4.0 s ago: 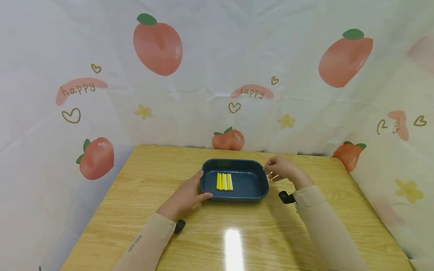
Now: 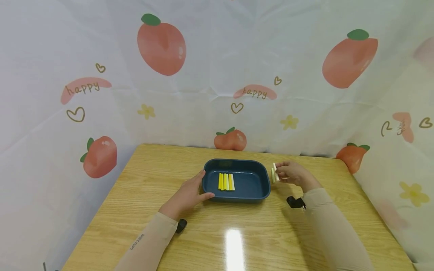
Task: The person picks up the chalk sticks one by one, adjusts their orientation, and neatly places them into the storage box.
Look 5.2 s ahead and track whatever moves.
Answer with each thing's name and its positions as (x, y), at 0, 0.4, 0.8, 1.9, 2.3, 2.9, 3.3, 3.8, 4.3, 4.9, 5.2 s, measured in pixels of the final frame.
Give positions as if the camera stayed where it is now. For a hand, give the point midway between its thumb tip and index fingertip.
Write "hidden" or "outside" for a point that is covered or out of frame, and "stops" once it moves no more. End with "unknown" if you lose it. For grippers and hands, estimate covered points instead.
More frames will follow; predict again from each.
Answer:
white chalk stick: (276, 172) (272, 170) (267, 168) (243, 169) (240, 173) (238, 178) (237, 180) stops
right hand: (274, 170) (269, 169) (264, 166) (241, 168) (238, 173) (235, 178) (234, 181) (233, 182) (234, 182) (241, 175) (246, 172)

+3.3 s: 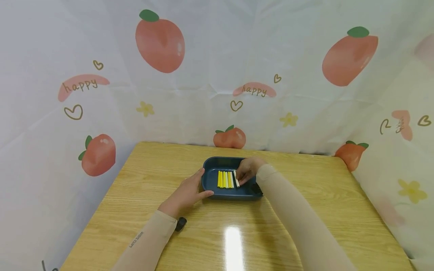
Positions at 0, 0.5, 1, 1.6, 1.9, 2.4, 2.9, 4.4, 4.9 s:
right hand: (234, 180) (233, 180) (233, 180) (240, 173) (246, 170) (255, 167) (262, 166) (272, 171) (271, 173)

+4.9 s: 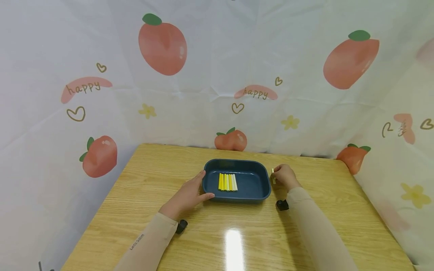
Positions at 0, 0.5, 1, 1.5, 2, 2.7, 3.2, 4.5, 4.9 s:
pale yellow chalk stick: (274, 176) (275, 178) (276, 177) (277, 172) (270, 168) (259, 167) (246, 169) (240, 181) (238, 182)
right hand: (273, 176) (273, 177) (274, 175) (274, 171) (268, 168) (256, 166) (245, 169) (238, 182) (237, 183)

